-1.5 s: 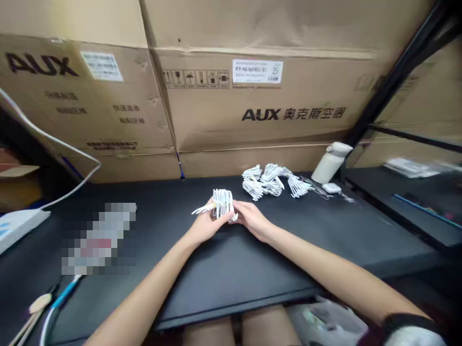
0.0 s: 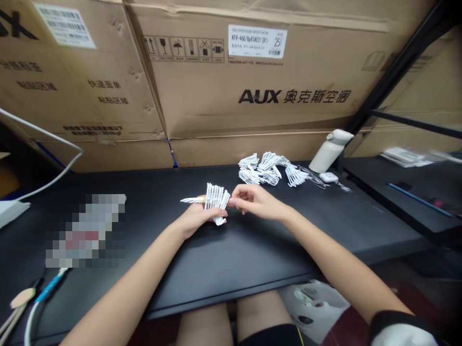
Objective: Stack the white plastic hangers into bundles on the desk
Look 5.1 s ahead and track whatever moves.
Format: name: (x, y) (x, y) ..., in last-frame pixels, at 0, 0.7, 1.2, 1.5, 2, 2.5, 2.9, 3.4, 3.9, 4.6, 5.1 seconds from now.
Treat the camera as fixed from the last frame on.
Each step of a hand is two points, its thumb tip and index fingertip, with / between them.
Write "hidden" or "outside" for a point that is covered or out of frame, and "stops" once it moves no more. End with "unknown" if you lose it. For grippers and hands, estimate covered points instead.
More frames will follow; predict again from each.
bundle of white plastic hangers: (216, 201) (223, 214) (226, 219) (225, 217) (228, 235) (230, 238) (229, 209) (232, 213) (240, 206) (238, 207) hidden
yellow rubber band: (204, 199) (216, 209) (219, 209) (216, 208) (224, 217) (220, 219) (212, 202) (221, 207) (226, 201) (220, 200) (197, 196)
left hand: (228, 214)/(227, 203) (235, 230)/(239, 225) (236, 232)/(239, 227) (233, 229)/(236, 223) (226, 249)/(248, 247) (232, 262)/(246, 252) (242, 222)/(237, 208) (247, 227)/(242, 216) (230, 204)/(221, 201) (220, 200)/(221, 202) (195, 190)/(195, 191)
right hand: (230, 205)/(234, 207) (232, 225)/(229, 226) (227, 210)/(225, 212) (231, 205)/(228, 206) (232, 212)/(229, 214) (221, 210)/(219, 211) (221, 203)/(226, 198) (227, 199)/(230, 203) (234, 195)/(240, 196) (231, 198)/(238, 197) unknown

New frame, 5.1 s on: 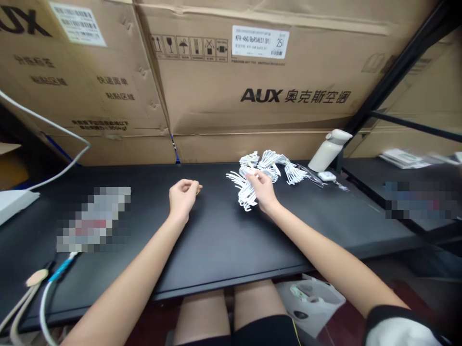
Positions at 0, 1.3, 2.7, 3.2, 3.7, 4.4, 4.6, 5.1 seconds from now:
bundle of white plastic hangers: hidden (234, 193) hidden hidden (161, 171) stops
yellow rubber band: (199, 189) (198, 212) (198, 212) (198, 212) (198, 212) (198, 212) (195, 215) (195, 215)
left hand: (197, 184)/(196, 185) (253, 205)/(254, 203) unknown

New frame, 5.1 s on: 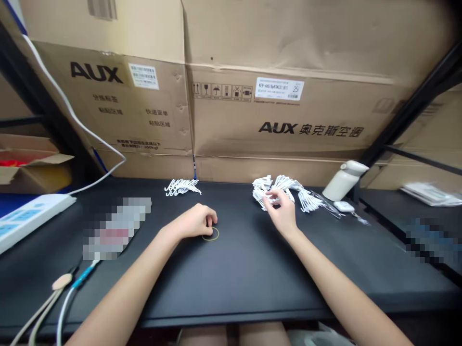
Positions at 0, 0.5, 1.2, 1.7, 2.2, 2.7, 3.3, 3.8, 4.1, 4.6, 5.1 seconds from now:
bundle of white plastic hangers: (263, 199) (261, 202) (252, 208) (241, 206) (238, 205) (235, 207) (230, 212) (229, 211) (228, 213) (227, 215) (229, 218)
left hand: (208, 230)/(217, 228) (215, 236)/(222, 226) (215, 220)/(214, 223) (235, 227)/(233, 206) (239, 213)/(238, 198) (235, 209)/(230, 197) (242, 223)/(241, 217) (239, 216)/(239, 214) (238, 226)/(237, 221) (236, 225)/(237, 221) (233, 229)/(239, 228)
right hand: (262, 199)/(263, 196) (260, 207)/(261, 192) (250, 212)/(250, 205) (243, 208)/(248, 204) (246, 197)/(241, 199) (241, 207)/(238, 202) (234, 215)/(236, 203) (237, 221)/(237, 222) (237, 224)/(239, 225) (244, 223)/(249, 226) (242, 228)/(244, 228)

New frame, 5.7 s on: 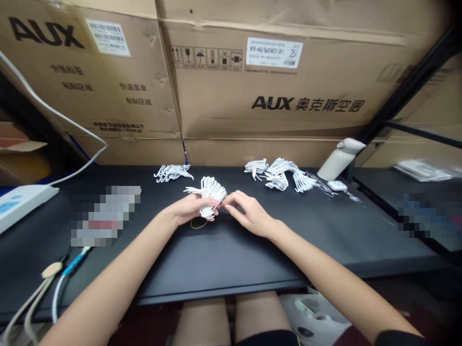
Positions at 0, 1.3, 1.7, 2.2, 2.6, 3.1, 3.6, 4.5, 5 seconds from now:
bundle of white plastic hangers: (212, 196) (224, 225) (236, 208) (239, 203) (238, 205) (237, 205) (235, 205) (236, 209) (237, 210)
left hand: (222, 206)/(220, 205) (223, 242)/(221, 236) (242, 218)/(239, 214) (236, 200)/(236, 203) (232, 202)/(233, 200) (231, 201)/(232, 199) (229, 201)/(236, 197) (227, 201)/(229, 202) (224, 194)/(224, 189)
right hand: (228, 208)/(225, 210) (228, 205)/(225, 203) (229, 200)/(231, 196) (240, 187)/(240, 195) (240, 189)/(236, 194) (238, 189)/(235, 193) (238, 190)/(236, 197) (236, 192)/(238, 201) (236, 193)/(233, 194)

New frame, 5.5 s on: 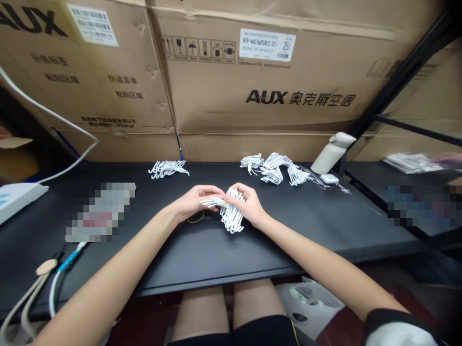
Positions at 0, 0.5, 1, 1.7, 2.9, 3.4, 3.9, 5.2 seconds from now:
bundle of white plastic hangers: (231, 210) (230, 212) (232, 206) (231, 210) (232, 215) (241, 200) (239, 199) (239, 197)
yellow rubber band: (220, 203) (218, 206) (224, 198) (221, 203) (220, 209) (194, 180) (200, 195) (216, 211)
left hand: (225, 198)/(226, 198) (220, 201)/(222, 197) (215, 190)/(217, 185) (221, 195)/(225, 197) (227, 201)/(223, 209) (200, 168)/(186, 184) (215, 181)/(201, 191) (224, 196)/(221, 204)
right hand: (222, 199)/(230, 197) (220, 204)/(228, 201) (225, 195)/(234, 194) (224, 197)/(230, 196) (225, 201)/(225, 200) (239, 188)/(237, 187) (238, 185)/(237, 187) (239, 184)/(239, 187)

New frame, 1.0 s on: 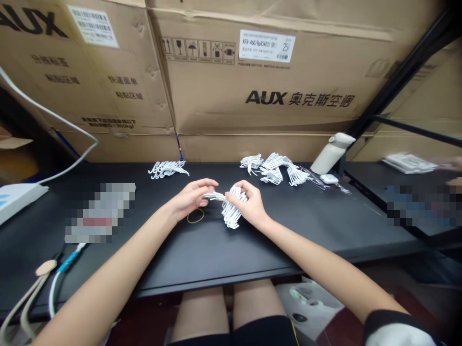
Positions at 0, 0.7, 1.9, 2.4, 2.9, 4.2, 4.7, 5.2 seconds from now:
bundle of white plastic hangers: (232, 207) (231, 210) (232, 215) (241, 200) (239, 199) (239, 197) (239, 195) (232, 207)
yellow rubber band: (224, 198) (221, 204) (221, 209) (195, 181) (200, 195) (216, 211) (212, 216) (212, 216)
left hand: (215, 190)/(217, 186) (221, 195)/(226, 198) (227, 201)/(223, 209) (200, 168)/(186, 185) (215, 182)/(202, 192) (224, 196)/(221, 204) (227, 199)/(225, 185) (247, 223)/(243, 209)
right hand: (226, 195)/(234, 194) (224, 197)/(230, 196) (225, 201)/(225, 200) (239, 188)/(237, 187) (238, 186)/(237, 188) (239, 184)/(239, 187) (240, 183)/(240, 186) (232, 183)/(231, 196)

